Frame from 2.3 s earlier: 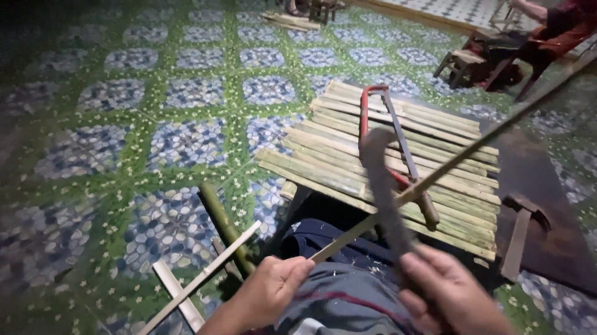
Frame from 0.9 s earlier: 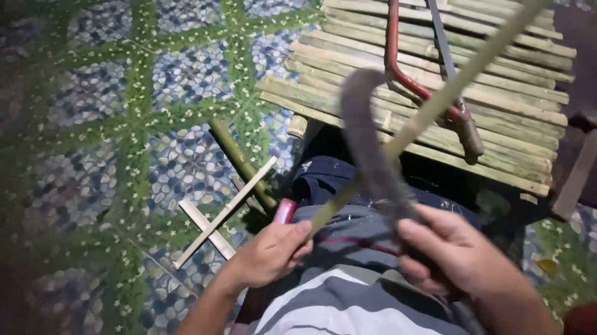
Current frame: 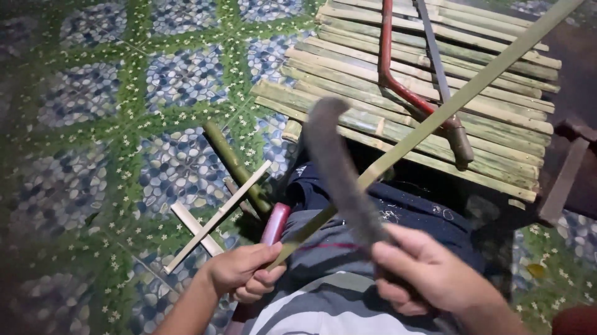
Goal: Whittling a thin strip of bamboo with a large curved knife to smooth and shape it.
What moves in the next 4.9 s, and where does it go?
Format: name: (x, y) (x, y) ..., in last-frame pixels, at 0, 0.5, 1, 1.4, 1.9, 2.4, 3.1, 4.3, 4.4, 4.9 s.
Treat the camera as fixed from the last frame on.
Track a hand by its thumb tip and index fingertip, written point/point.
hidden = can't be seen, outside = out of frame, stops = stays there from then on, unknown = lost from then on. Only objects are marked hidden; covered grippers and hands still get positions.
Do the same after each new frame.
large curved knife: (362, 214) (361, 220) (390, 195) (449, 172) (453, 174) (432, 185) (386, 202) (425, 195) (478, 179) (469, 183)
long thin bamboo strip: (410, 141) (418, 152) (417, 150) (411, 172) (408, 171) (396, 194) (410, 202) (365, 224) (338, 235) (342, 232)
left hand: (282, 246)/(257, 276) (300, 245)/(275, 274) (298, 243)/(272, 271) (293, 250)/(267, 276) (290, 248)/(263, 274) (270, 257)/(242, 281) (283, 235)/(272, 254) (304, 250)/(284, 253) (287, 257)/(270, 260) (291, 254)/(274, 257)
right hand: (384, 245)/(364, 246) (387, 245)/(367, 241) (403, 231)/(396, 236) (449, 206)/(437, 216) (452, 211)/(441, 221) (437, 217)/(423, 212) (392, 229)/(379, 204) (433, 226)/(421, 222) (470, 210)/(455, 211) (466, 215)/(464, 220)

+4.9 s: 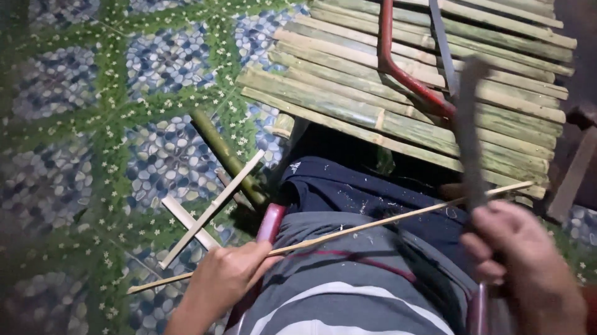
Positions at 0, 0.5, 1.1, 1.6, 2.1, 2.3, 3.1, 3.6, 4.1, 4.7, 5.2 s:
large curved knife: (473, 181) (431, 195) (441, 192) (408, 207) (418, 205) (446, 191) (398, 212) (455, 197) (391, 210) (452, 187) (482, 183)
long thin bamboo strip: (336, 234) (348, 232) (334, 238) (348, 234) (343, 236) (326, 243) (328, 243) (363, 221) (337, 202) (320, 264) (305, 273)
left hand: (282, 260)/(263, 264) (286, 258)/(269, 263) (276, 263)/(259, 268) (287, 260)/(266, 265) (284, 260)/(263, 263) (274, 267)/(254, 271) (281, 264)/(258, 269) (267, 269)/(263, 270) (300, 231)/(291, 264) (283, 271)/(254, 303) (270, 274)/(243, 304)
right hand: (468, 217)/(465, 221) (438, 232)/(433, 234) (446, 229)/(425, 221) (416, 239)/(407, 244) (430, 235)/(427, 242) (448, 227)/(440, 233) (409, 242)/(401, 247) (463, 225)/(445, 219) (404, 246)/(377, 207) (454, 220)/(439, 218) (479, 213)/(459, 207)

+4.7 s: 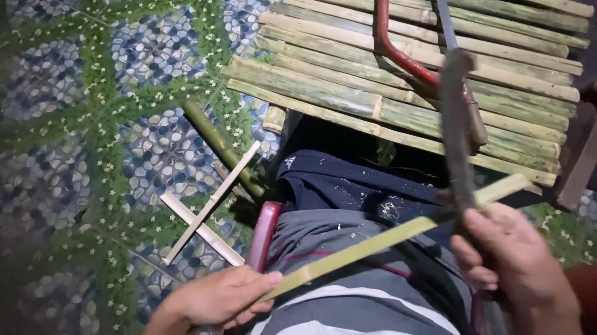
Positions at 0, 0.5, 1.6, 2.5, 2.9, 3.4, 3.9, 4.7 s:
large curved knife: (461, 181) (494, 176) (480, 181) (364, 215) (444, 184) (421, 194) (371, 218) (387, 211)
long thin bamboo strip: (322, 267) (307, 276) (304, 192) (379, 218) (324, 259) (343, 245) (384, 221) (365, 233)
left hand: (283, 275)/(255, 311) (271, 278)/(243, 311) (262, 242)/(241, 282) (360, 243)/(337, 276) (303, 283)/(272, 304) (319, 268)/(287, 297) (336, 250)/(307, 279) (316, 255)/(300, 290)
right hand: (464, 218)/(447, 214) (491, 209)/(468, 201) (487, 210)/(458, 185) (379, 240)/(353, 225) (446, 216)/(437, 220) (433, 224)/(414, 219) (380, 245)/(387, 260) (405, 240)/(395, 237)

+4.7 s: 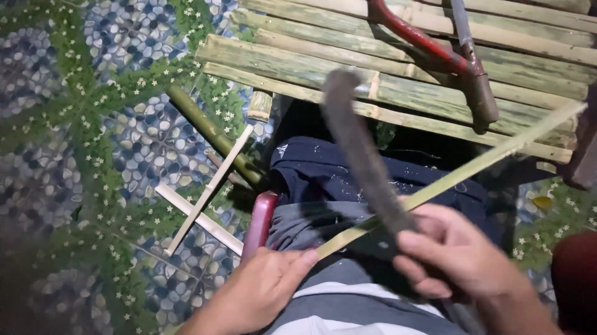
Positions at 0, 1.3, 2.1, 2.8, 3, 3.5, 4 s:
large curved knife: (387, 205) (356, 222) (368, 207) (377, 213) (374, 217) (359, 203) (451, 152)
long thin bamboo strip: (364, 228) (376, 214) (348, 224) (347, 242) (340, 247) (317, 242) (305, 261)
left hand: (312, 255)/(297, 292) (325, 239)/(301, 277) (311, 245)/(282, 275) (295, 271)/(280, 309) (287, 283)/(280, 311) (278, 268)/(263, 310) (277, 277)/(274, 315)
right hand: (407, 236)/(396, 232) (372, 249)/(350, 232) (388, 235)/(374, 227) (390, 249)/(383, 252) (391, 249)/(392, 249) (383, 233)/(377, 230) (460, 190)/(433, 177)

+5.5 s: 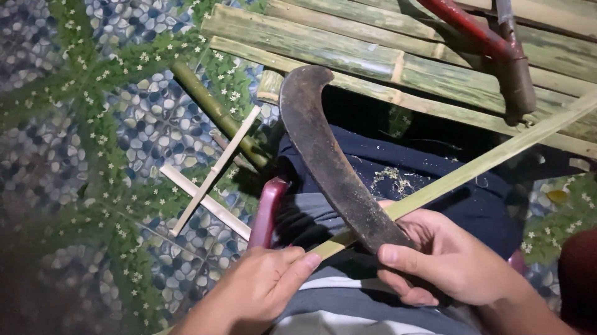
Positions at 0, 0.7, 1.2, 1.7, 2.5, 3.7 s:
large curved knife: (364, 216) (431, 159) (452, 102) (441, 102) (451, 119) (451, 131)
long thin bamboo strip: (392, 212) (361, 199) (331, 188) (313, 212) (305, 217) (358, 186)
left hand: (311, 259)/(290, 285) (329, 214)/(308, 249) (288, 195)/(282, 222) (276, 219)/(275, 236) (271, 224)/(264, 236) (295, 207)/(265, 213)
right hand: (376, 253)/(398, 286) (428, 191)/(417, 193) (448, 129)/(440, 138) (451, 122)/(431, 138) (457, 146)/(452, 154) (455, 162)/(442, 159)

